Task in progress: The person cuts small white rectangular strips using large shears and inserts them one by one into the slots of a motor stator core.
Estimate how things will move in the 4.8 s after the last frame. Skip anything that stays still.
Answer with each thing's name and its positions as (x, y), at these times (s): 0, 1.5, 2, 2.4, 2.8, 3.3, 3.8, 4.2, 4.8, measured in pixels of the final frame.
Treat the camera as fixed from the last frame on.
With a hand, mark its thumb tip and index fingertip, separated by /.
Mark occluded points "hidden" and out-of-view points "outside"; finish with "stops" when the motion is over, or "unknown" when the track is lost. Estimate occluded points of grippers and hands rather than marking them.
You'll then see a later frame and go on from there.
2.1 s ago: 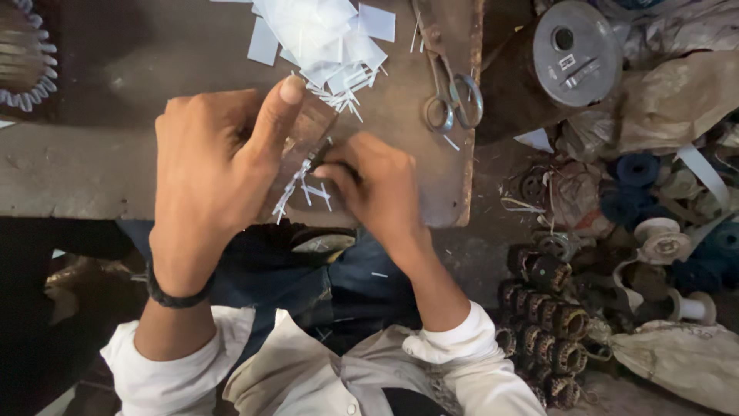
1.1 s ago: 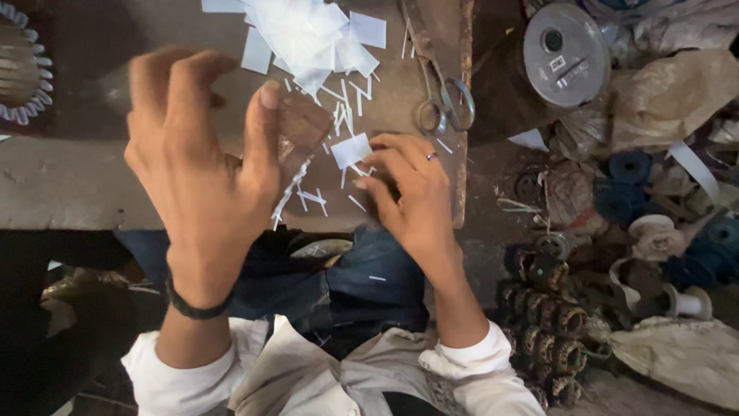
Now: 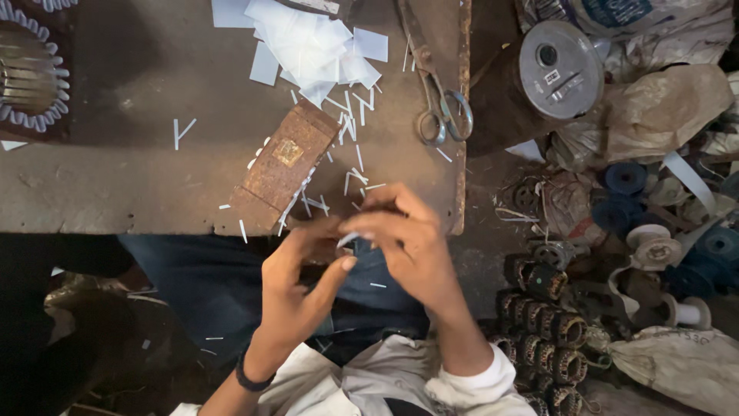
rusty motor stator core: (285, 165) (285, 165) (285, 165) (295, 152) (303, 120) (316, 111) (288, 124) (273, 160) (281, 163)
white insulation paper piece: (350, 239) (330, 281) (324, 177) (333, 164) (332, 164) (328, 161) (308, 152) hidden hidden
white insulation paper piece: hidden hidden hidden hidden hidden hidden hidden (367, 85) (378, 256)
left hand: (350, 258)/(333, 226) (321, 280)/(326, 279) (250, 233)/(198, 170) (279, 216)/(248, 122) (275, 141)/(257, 85) (305, 113)/(291, 70) (248, 158)/(255, 95) (232, 211)/(234, 145) (351, 277)/(347, 249)
right hand: (370, 226)/(356, 223) (348, 274)/(335, 265) (334, 184)/(338, 170) (340, 170)/(343, 155) (333, 174)/(340, 150) (338, 162)/(358, 136) (331, 141)/(360, 114) (364, 148)/(377, 104) (402, 252)/(402, 253)

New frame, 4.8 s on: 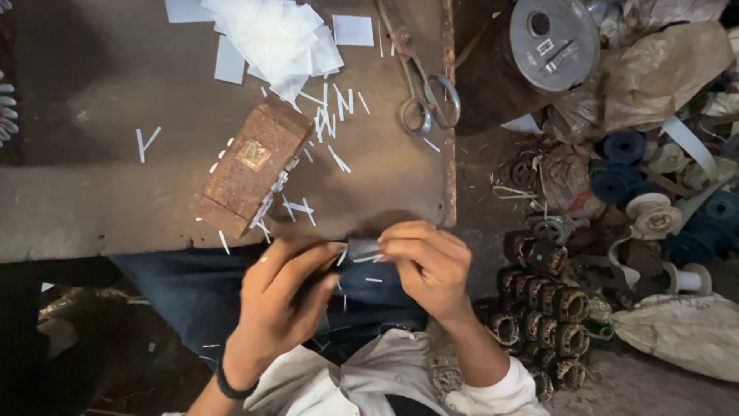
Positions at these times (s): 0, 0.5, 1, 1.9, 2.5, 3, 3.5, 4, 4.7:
rusty motor stator core: (253, 168) (253, 168) (253, 168) (245, 150) (256, 143) (258, 144) (255, 148) (247, 155) (240, 186)
white insulation paper piece: (363, 251) (364, 249) (341, 265) (325, 232) (287, 176) (296, 179) (290, 179) hidden hidden
white insulation paper piece: (352, 30) (352, 30) (352, 30) (352, 30) (352, 30) (352, 30) (352, 30) (352, 30) (351, 245)
left hand: (335, 275)/(328, 247) (351, 262)/(346, 253) (328, 271)/(328, 271) (220, 224)/(221, 168) (259, 179)/(228, 178) (256, 171)/(227, 141) (256, 175)/(227, 137) (230, 199)/(219, 138) (184, 198)/(191, 191)
right hand: (388, 243)/(387, 245) (384, 237)/(387, 235) (361, 270)/(347, 253) (336, 231)/(342, 223) (304, 182)/(306, 171) (294, 196)/(305, 166) (302, 176)/(319, 150) (350, 71)/(353, 15) (374, 241)/(375, 233)

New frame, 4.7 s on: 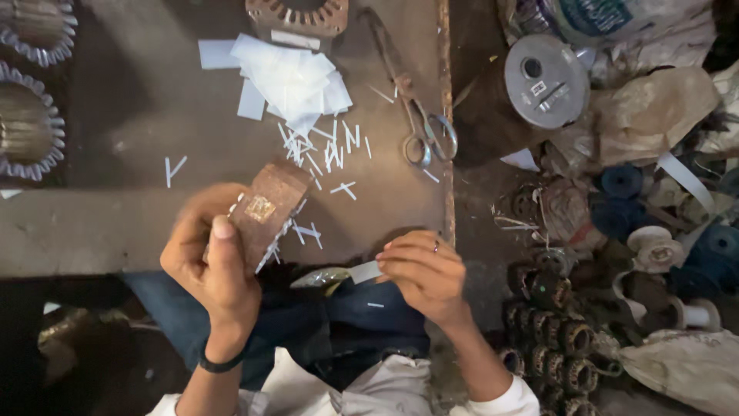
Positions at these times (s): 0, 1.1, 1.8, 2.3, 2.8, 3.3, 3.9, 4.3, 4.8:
rusty motor stator core: (263, 215) (264, 218) (264, 218) (264, 225) (247, 234) (237, 264) (240, 269) (235, 273) (230, 272)
white insulation paper piece: (366, 272) (350, 304) (343, 271) (283, 273) (261, 276) (260, 287) (264, 282) (268, 293) (257, 294)
left hand: (218, 225)/(223, 219) (339, 309)/(343, 302) (303, 242)/(284, 206) (277, 230)/(277, 209) (264, 280)/(244, 243) (245, 334)/(200, 244) (242, 344)/(203, 252) (232, 349)/(194, 259) (211, 336)/(192, 253)
right hand: (386, 269)/(387, 261) (371, 296)/(368, 289) (359, 267)/(367, 257) (292, 273)/(300, 264) (280, 275)/(288, 267) (281, 280)/(287, 274) (276, 278)/(288, 271) (275, 303)/(284, 275) (269, 285)/(286, 259)

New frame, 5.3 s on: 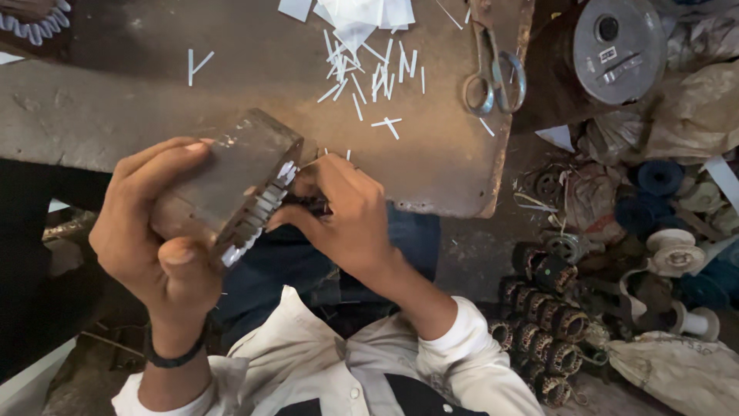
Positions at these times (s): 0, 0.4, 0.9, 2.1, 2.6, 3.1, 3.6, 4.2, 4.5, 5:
rusty motor stator core: (229, 187) (242, 177) (254, 172) (292, 142) (292, 142) (292, 142) (308, 114) (276, 158) (275, 161) (269, 152)
white insulation paper piece: hidden hidden outside (408, 238) (410, 248) (404, 259) (389, 209) (327, 169) (328, 180) (309, 181)
left hand: (178, 244)/(191, 150) (217, 216)/(204, 147) (250, 193)/(217, 130) (395, 265)/(373, 213) (381, 253)/(379, 238) (378, 257)/(388, 249) (360, 97)/(358, 73) (306, 164)/(312, 138) (306, 162)/(308, 136) (295, 157)/(300, 130)
right hand: (267, 216)/(300, 181) (324, 79)/(301, 21) (241, 13)/outside (416, 227)/(413, 208) (419, 238)/(418, 237) (404, 255)/(402, 242) (374, 213)/(383, 199) (317, 180)/(326, 171) (312, 205)/(329, 174) (310, 181)/(337, 160)

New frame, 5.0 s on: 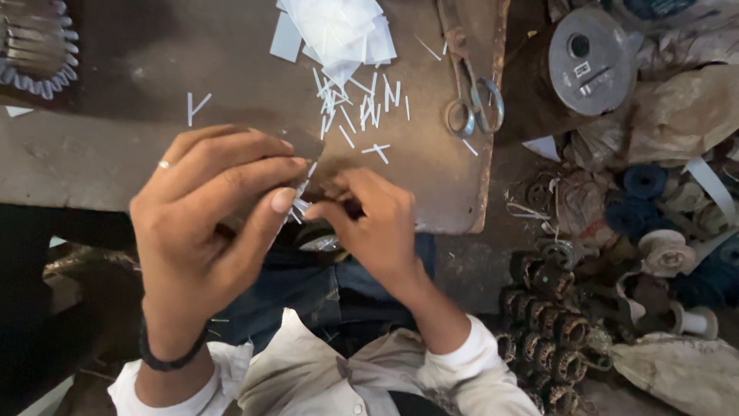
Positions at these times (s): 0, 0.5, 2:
right hand: (305, 204)/(330, 182) (336, 126)/(346, 88) (338, 122)/(339, 69)

